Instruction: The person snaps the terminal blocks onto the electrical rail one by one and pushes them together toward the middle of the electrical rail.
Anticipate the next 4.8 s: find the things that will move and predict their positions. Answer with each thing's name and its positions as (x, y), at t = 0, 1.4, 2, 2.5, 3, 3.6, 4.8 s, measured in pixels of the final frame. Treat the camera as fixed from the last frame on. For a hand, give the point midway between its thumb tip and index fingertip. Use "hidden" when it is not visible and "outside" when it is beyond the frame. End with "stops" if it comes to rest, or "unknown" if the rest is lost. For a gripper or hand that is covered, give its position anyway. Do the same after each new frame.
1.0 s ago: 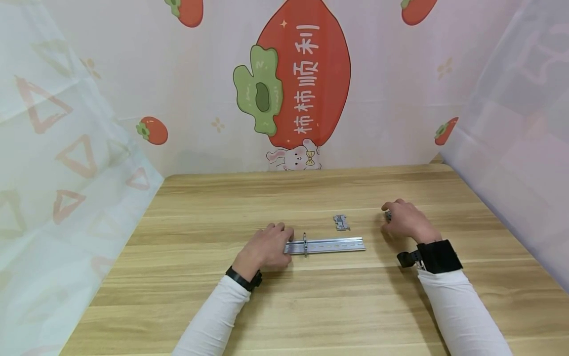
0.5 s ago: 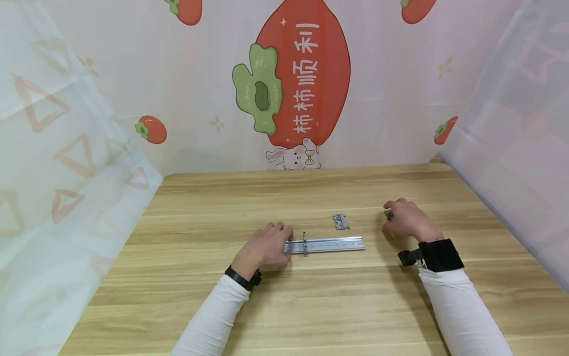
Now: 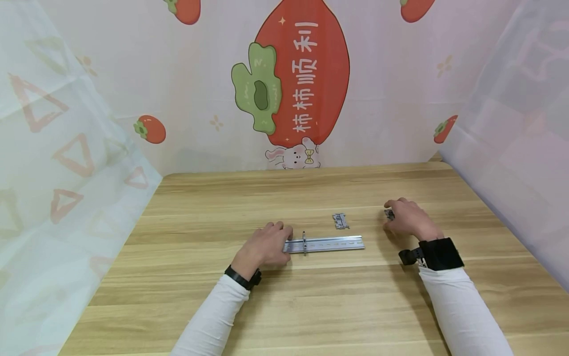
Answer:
gray terminal block: (389, 215) (391, 216) (391, 215) (390, 214) (389, 213) (390, 211) (367, 205)
right hand: (382, 217) (386, 216) (386, 217) (386, 215) (384, 214) (385, 210) (360, 205)

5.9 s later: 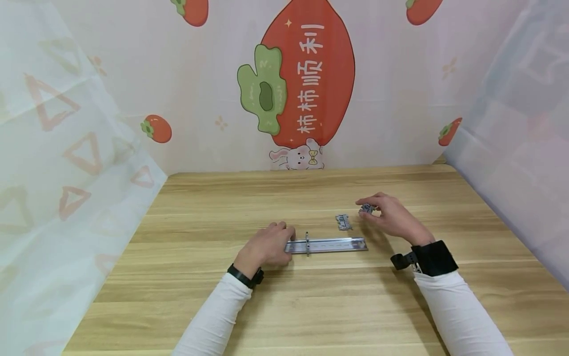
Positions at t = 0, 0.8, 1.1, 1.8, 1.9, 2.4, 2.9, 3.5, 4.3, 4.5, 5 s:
gray terminal block: (367, 209) (365, 209) (364, 210) (356, 212) (353, 214) (343, 220) (335, 225) (327, 230) (323, 232) (322, 234) (319, 239)
right hand: (355, 210) (355, 213) (354, 214) (347, 217) (346, 218) (337, 224) (329, 230) (322, 235) (319, 237) (318, 237) (315, 241)

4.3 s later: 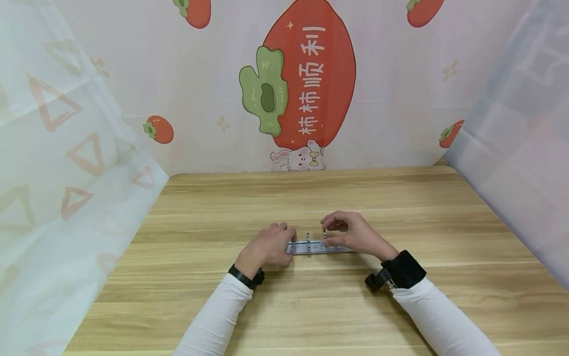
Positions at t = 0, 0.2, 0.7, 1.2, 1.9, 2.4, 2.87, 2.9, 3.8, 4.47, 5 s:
gray terminal block: (325, 232) (323, 234) (321, 239) (318, 241) stops
right hand: (320, 237) (319, 237) (316, 241) (315, 243) (314, 245) (314, 246) stops

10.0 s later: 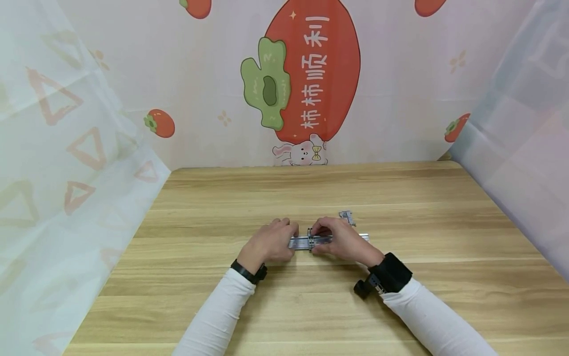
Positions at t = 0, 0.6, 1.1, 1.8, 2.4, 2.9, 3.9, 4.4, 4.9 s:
right hand: (309, 244) (317, 236) (336, 221) (348, 216) (340, 222) (342, 225) (346, 222) (346, 218) (346, 216)

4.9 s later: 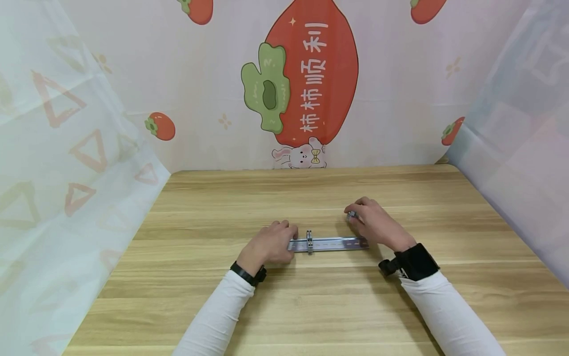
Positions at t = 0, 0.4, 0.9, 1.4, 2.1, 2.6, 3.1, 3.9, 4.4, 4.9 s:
gray terminal block: (352, 215) (350, 211) (347, 211) (343, 211) (336, 212) (329, 217) (324, 221) (320, 228) (320, 234) (319, 235)
right hand: (344, 218) (342, 216) (339, 216) (336, 216) (332, 219) (326, 224) (323, 227) (316, 231) stops

